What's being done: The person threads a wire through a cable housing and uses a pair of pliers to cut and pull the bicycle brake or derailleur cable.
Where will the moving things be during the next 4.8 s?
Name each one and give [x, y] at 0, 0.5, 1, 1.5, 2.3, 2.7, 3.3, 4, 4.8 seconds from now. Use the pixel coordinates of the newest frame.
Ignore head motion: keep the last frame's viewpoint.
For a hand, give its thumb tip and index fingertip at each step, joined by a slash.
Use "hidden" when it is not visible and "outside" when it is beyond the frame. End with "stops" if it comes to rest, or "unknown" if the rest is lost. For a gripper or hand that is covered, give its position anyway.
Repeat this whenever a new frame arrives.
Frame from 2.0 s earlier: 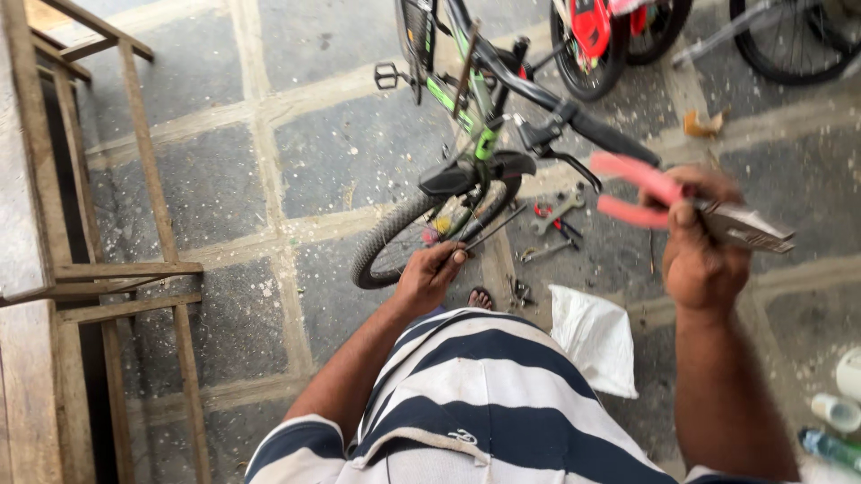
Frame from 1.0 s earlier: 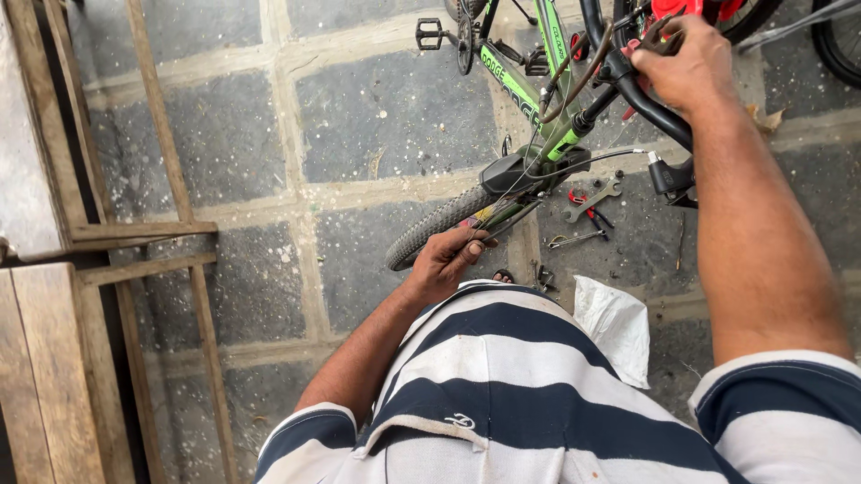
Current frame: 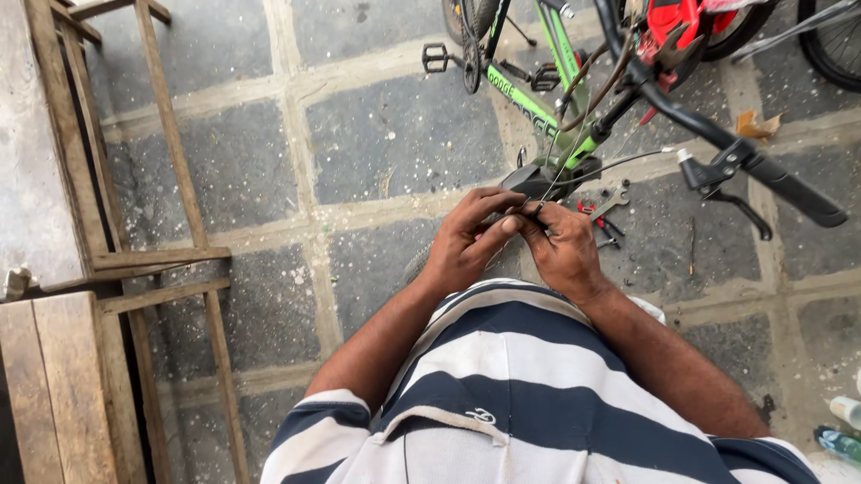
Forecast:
black cable housing: [525, 212] [567, 236] [548, 244] [545, 243] [541, 243] [539, 246] [543, 256] [544, 257] [556, 272]
thin silver brake wire: [554, 168] [544, 177] [527, 182] [526, 182] [527, 182] [522, 188] [526, 190] [528, 188] [535, 194]
left hand: [512, 225]/[519, 201] [500, 243]/[503, 226] [524, 255]/[523, 240] [526, 255]/[526, 238] [525, 254]/[523, 239] [522, 260]/[515, 252] [528, 265]/[526, 248] [518, 262]/[521, 250] [527, 275]/[529, 265]
right hand: [516, 220]/[516, 209] [557, 245]/[558, 220] [556, 249]/[552, 240] [550, 252]/[546, 242] [545, 251]/[540, 242] [539, 251]/[540, 242] [550, 257]/[548, 251] [548, 260]/[548, 251] [561, 275]/[563, 269]

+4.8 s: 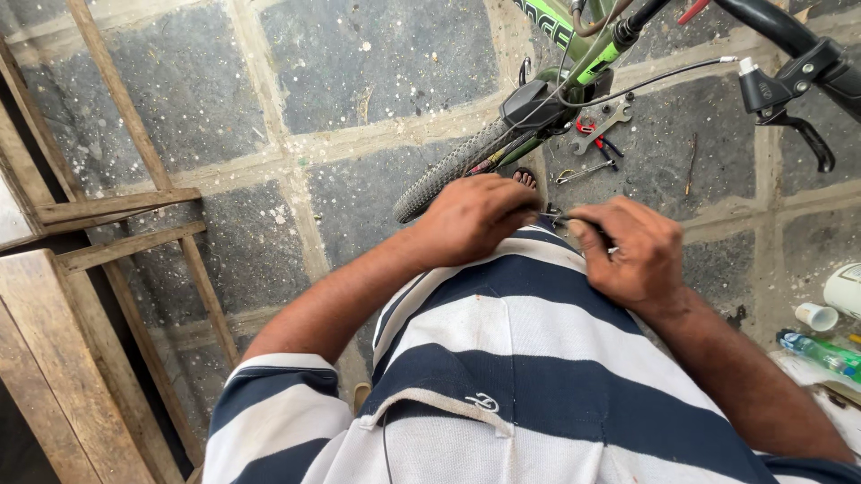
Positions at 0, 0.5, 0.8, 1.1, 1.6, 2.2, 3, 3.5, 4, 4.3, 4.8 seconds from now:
thin silver brake wire: [541, 128] [544, 126] [550, 123] [550, 120] [561, 127] [549, 125] [557, 127] [557, 123] [563, 119] [553, 113] [556, 108]
left hand: [532, 223]/[534, 211] [534, 227]/[536, 214] [539, 228]/[544, 211] [542, 225]/[546, 208] [547, 228]/[547, 219] [542, 221]/[541, 210] [549, 226]/[548, 216] [553, 225]/[552, 213] [553, 226]/[557, 214] [560, 232]/[565, 219] [559, 229]/[562, 216]
right hand: [570, 221]/[573, 214] [573, 230]/[575, 221] [569, 231]/[572, 221] [568, 224]/[570, 216] [567, 228]/[566, 221] [570, 223]/[573, 214] [573, 227]/[576, 222] [573, 227]/[576, 221] [578, 234]/[581, 228] stops

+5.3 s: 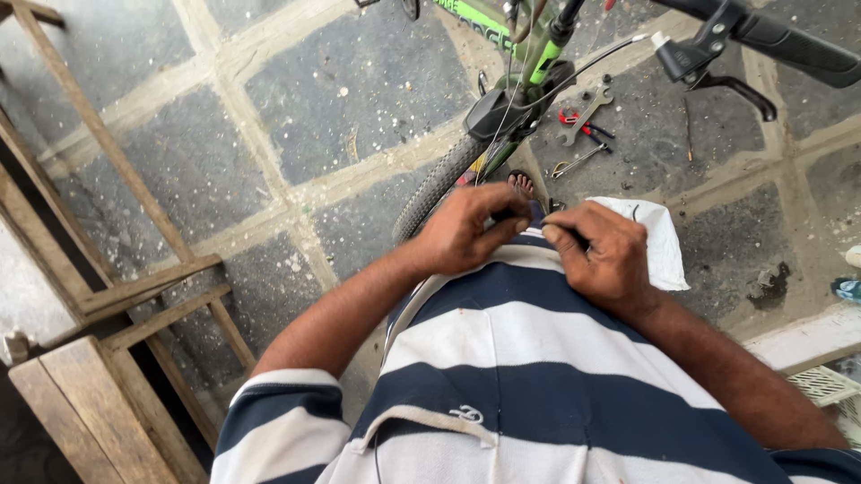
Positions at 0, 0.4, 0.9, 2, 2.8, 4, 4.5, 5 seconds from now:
black cable housing: [543, 223] [540, 228] [551, 229] [551, 232] [555, 204] [546, 172] [527, 183] [526, 241]
thin silver brake wire: [503, 118] [541, 112] [554, 115] [498, 141] [502, 123] [494, 124] [521, 104] hidden
left hand: [523, 227]/[526, 213] [528, 231]/[533, 222] [536, 231]/[540, 222] [541, 237]/[543, 222] [539, 213]/[548, 210] [535, 170]/[533, 155] [517, 206]/[517, 192] [528, 254]/[521, 249]
right hand: [550, 228]/[552, 220] [547, 235]/[554, 228] [554, 240]/[559, 229] [554, 234]/[558, 230] [575, 219]/[575, 206] [559, 172]/[550, 161] [540, 181]/[533, 174] [539, 234]/[538, 225]

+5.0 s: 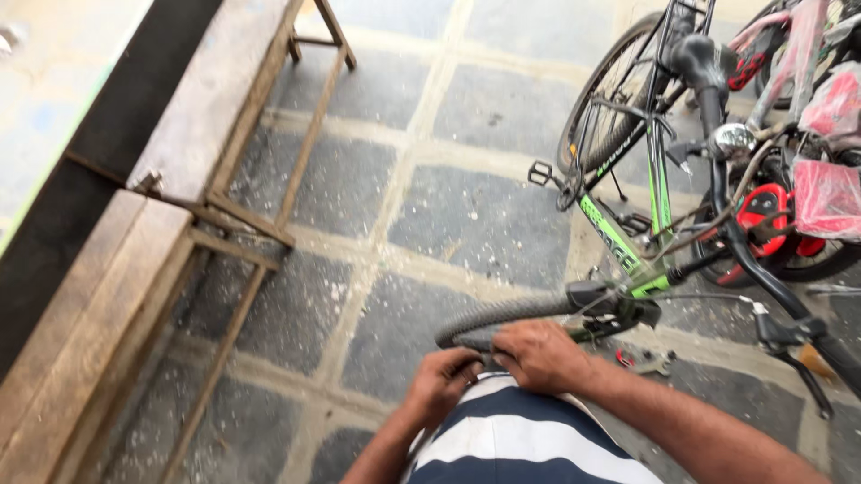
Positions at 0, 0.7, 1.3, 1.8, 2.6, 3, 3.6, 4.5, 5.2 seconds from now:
red-handled pliers: hidden hidden hidden hidden [658, 286] [573, 293] [502, 298] [498, 290] [501, 288]
black cable housing: [484, 356] [488, 339] [427, 348] [435, 331] [432, 324] [457, 298] [416, 322] stops
thin silver brake wire: hidden hidden hidden [535, 277] [558, 270] [525, 263] [548, 263] [563, 266] [566, 263]
left hand: [478, 368]/[476, 362] [475, 341]/[480, 337] [448, 334]/[448, 330] [451, 324]/[451, 318] [447, 323]/[447, 317] [469, 297]/[472, 289] [492, 295]/[493, 284] [493, 285]/[496, 278] [498, 282]/[500, 272]
right hand: [498, 357]/[502, 351] [503, 346]/[507, 323] [777, 289]/[800, 282] unknown

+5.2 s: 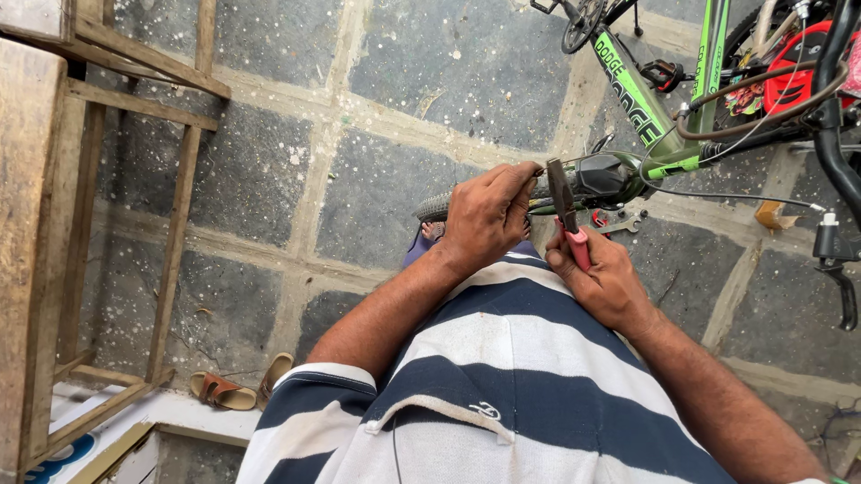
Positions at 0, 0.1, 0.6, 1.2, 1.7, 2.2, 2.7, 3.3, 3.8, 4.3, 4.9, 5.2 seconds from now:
black cable housing: [428, 226] [429, 225] [433, 221] [426, 223] [426, 224] [432, 214] [438, 203] [443, 195] [440, 204] [436, 219] [429, 212] [442, 221]
thin silver brake wire: [632, 161] [630, 163] [646, 159] [648, 171] [650, 163] [672, 173] [652, 162] [662, 162] [677, 178] [672, 186] [675, 184] [667, 180]
left hand: [533, 182]/[537, 168] [535, 184]/[538, 168] [540, 183]/[542, 172] [548, 180]/[548, 168] [546, 181]/[548, 167] [550, 175]/[552, 162] stops
right hand: [550, 257]/[553, 251] [551, 254]/[552, 249] [553, 264]/[565, 257] [552, 260]/[560, 254] [555, 256]/[563, 253] [560, 248]/[566, 245] [559, 260]/[574, 252] [566, 263]/[576, 251] [560, 266]/[572, 261] [559, 262]/[569, 257] [566, 258]/[577, 257] [567, 264]/[581, 256]

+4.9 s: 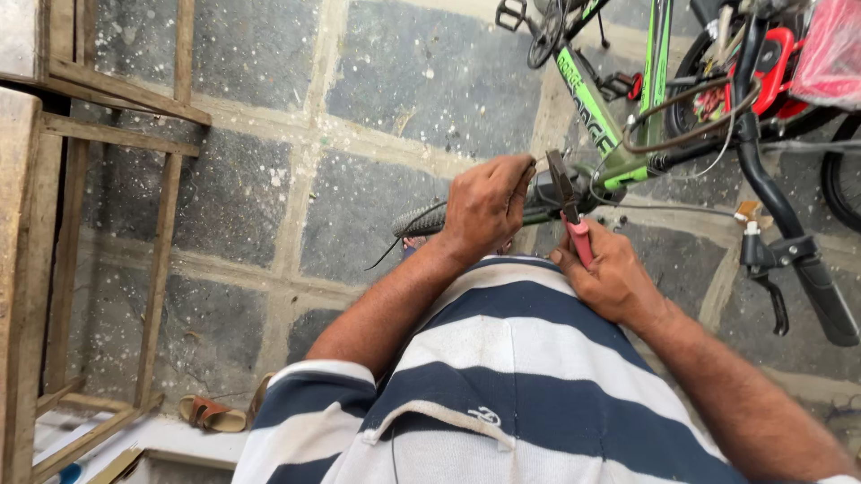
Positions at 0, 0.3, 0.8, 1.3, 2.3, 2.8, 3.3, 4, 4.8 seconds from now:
red-handled pliers: [569, 210] [562, 213] [568, 210] [563, 226] [583, 292] [586, 279] [586, 266] [599, 254] [591, 257]
black cable housing: [414, 221] [429, 228] [425, 205] [504, 189] [547, 242] [553, 229] [550, 222] [468, 235] [556, 207]
thin silver brake wire: [652, 167] [644, 164] [649, 168] [667, 179] [660, 200] [661, 190] [669, 171] [684, 170] [686, 174]
left hand: [532, 172]/[530, 160] [532, 172]/[531, 158] [532, 176]/[532, 160] [526, 186]/[530, 177] [549, 244]/[547, 250] [561, 235]/[560, 232] [559, 226]/[560, 220] [568, 214]/[566, 208] [571, 212]/[572, 204]
right hand: [556, 250]/[567, 248] [558, 257]/[571, 247] [554, 259]/[565, 253] [554, 263]/[572, 259] [573, 318]/[581, 324] [592, 319]/[594, 302] [575, 302]/[592, 298] [583, 292]/[595, 289] [589, 297]/[599, 281]

